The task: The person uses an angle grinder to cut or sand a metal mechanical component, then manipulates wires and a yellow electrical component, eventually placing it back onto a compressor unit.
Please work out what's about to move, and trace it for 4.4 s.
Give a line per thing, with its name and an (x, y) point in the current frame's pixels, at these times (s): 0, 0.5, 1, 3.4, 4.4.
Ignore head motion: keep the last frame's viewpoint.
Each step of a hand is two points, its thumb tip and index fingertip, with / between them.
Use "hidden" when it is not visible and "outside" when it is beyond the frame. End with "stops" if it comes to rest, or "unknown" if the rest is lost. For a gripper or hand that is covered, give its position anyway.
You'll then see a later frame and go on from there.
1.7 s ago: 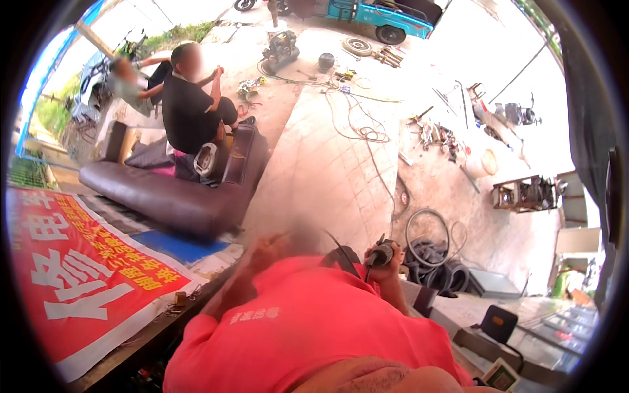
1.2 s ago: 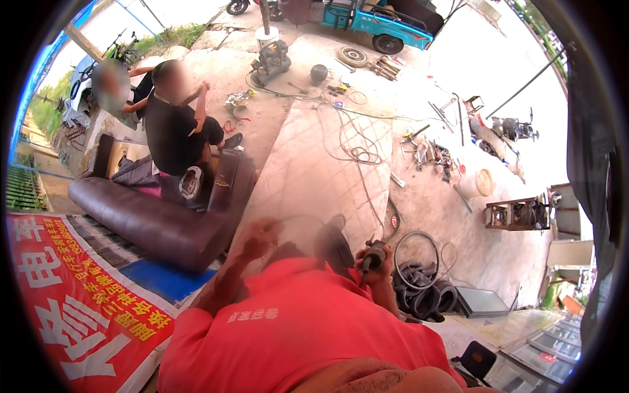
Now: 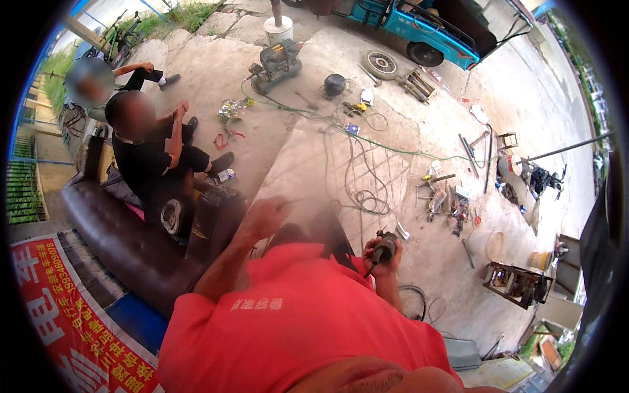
black angle grinder: (384, 250) (400, 195) (390, 139) (371, 115) (356, 101)
black power cord with plug: hidden hidden hidden (284, 149) (329, 104)
left hand: (290, 208)/(286, 209) (321, 166)/(316, 169) (309, 121)/(305, 123) (281, 151)/(277, 154) (325, 108)/(325, 108)
right hand: (398, 238)/(383, 236) (410, 186)/(394, 187) (396, 131)/(384, 136) (363, 105)/(366, 106) (345, 105)/(341, 100)

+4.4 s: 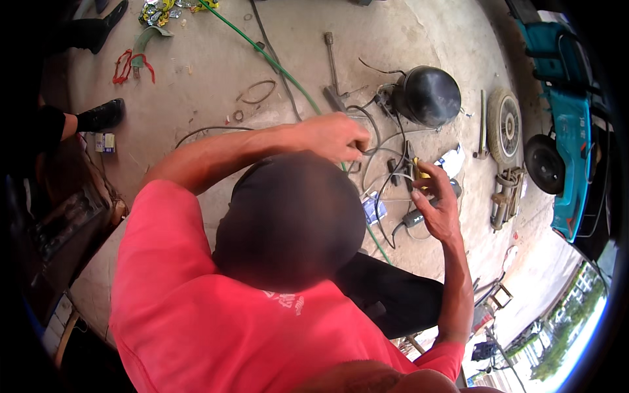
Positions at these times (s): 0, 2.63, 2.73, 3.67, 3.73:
black power cord with plug: (378, 150) (374, 168) (370, 171) (384, 167) (386, 167)
left hand: (356, 156)/(357, 149) (334, 137)/(334, 127) (335, 152)/(337, 142) (303, 105)/(303, 102) (301, 105)/(300, 101)
right hand: (412, 195)/(418, 168) (410, 201)/(407, 210) (406, 205)/(403, 213) (404, 201)/(398, 203) (405, 200)/(399, 202)

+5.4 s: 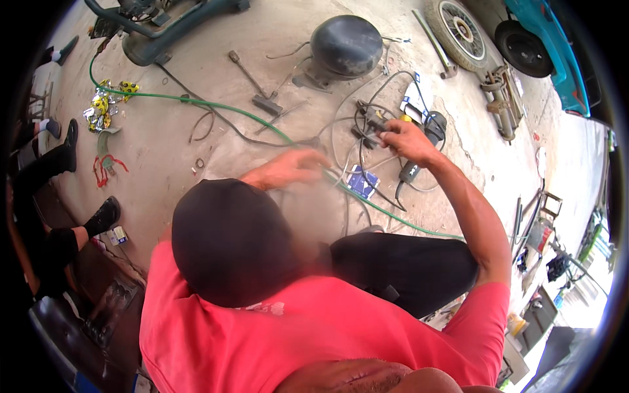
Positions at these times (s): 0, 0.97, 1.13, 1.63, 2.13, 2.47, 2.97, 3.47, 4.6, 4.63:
yellow extension socket: (404, 122) (401, 128) (401, 127) (403, 125) (341, 130) (318, 115) (317, 115) (316, 124) (335, 172) (331, 172)
black power cord with plug: (376, 123) (410, 122) (412, 122) (420, 116) (371, 132) (370, 128) (360, 133) (360, 137) (357, 173) (350, 171)
left hand: (318, 179)/(328, 166) (306, 184)/(311, 175) (305, 185)/(310, 175) (320, 135)/(325, 127) (332, 114)/(361, 114) (296, 92)/(331, 101) (319, 126)/(316, 96) (324, 138)/(320, 111) (326, 183)/(331, 166) (326, 182)/(329, 167)
right hand: (384, 138)/(383, 141) (399, 136)/(418, 131) (406, 132)/(422, 127) (416, 137)/(424, 110) (362, 151)/(363, 115) (370, 148)/(371, 131) (369, 146)/(370, 135) (370, 150)/(374, 140) (361, 180)/(369, 174) (362, 180)/(370, 176)

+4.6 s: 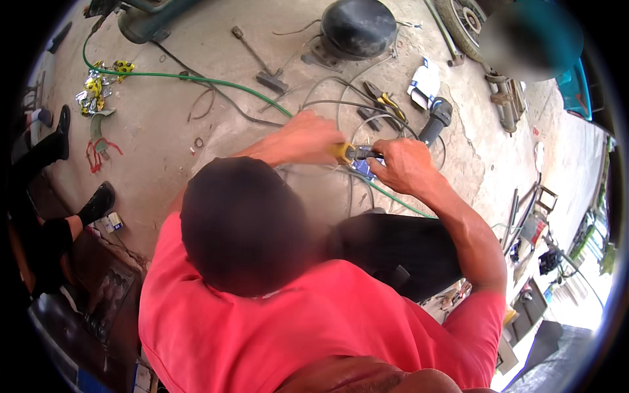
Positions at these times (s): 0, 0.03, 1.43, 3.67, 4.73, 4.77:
yellow extension socket: (341, 152) (337, 152) (334, 158) (330, 142) (321, 145) (320, 147)
black power cord with plug: (364, 153) (357, 152) (356, 156) (354, 151) (351, 158) (350, 159)
left hand: (331, 164)/(336, 147) (331, 163)/(334, 147) (327, 169)/(327, 153) (326, 150)/(333, 131) (333, 154)/(328, 149) (332, 156)/(328, 151)
right hand: (369, 161)/(376, 155) (369, 160)/(377, 157) (358, 166)/(367, 162) (353, 158)/(361, 155) (346, 166)/(352, 164) (345, 169)/(352, 166)

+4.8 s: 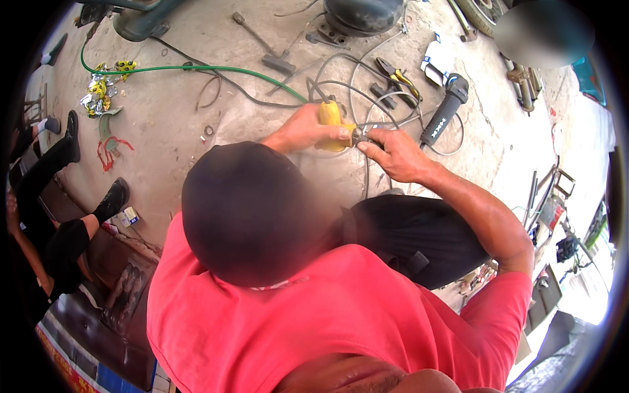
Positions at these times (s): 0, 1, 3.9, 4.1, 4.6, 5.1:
black angle grinder: (444, 112) (444, 112) (281, 36) (277, 35) (276, 36) (282, 40)
black power cord with plug: (366, 140) (363, 143) (353, 65) stops
left hand: (347, 136)/(342, 131) (348, 143)/(343, 131) (266, 16)/(295, 20) (263, 17)/(292, 20) (257, 18)/(286, 19) (279, 21)/(285, 29)
right hand: (361, 149)/(368, 147) (359, 149)/(371, 146) (322, 72)/(304, 75) (318, 71)/(301, 77) (298, 82)/(289, 86) (373, 43)/(380, 18)

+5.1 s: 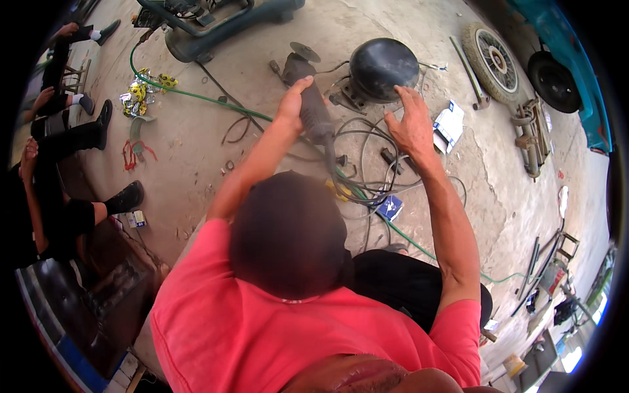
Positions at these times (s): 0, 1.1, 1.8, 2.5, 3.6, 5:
black angle grinder: (309, 97) (328, 100) stops
left hand: (309, 78)/(313, 87) (331, 80)/(331, 88) stops
right hand: (387, 111)/(397, 88) (382, 88)/(399, 59) unknown

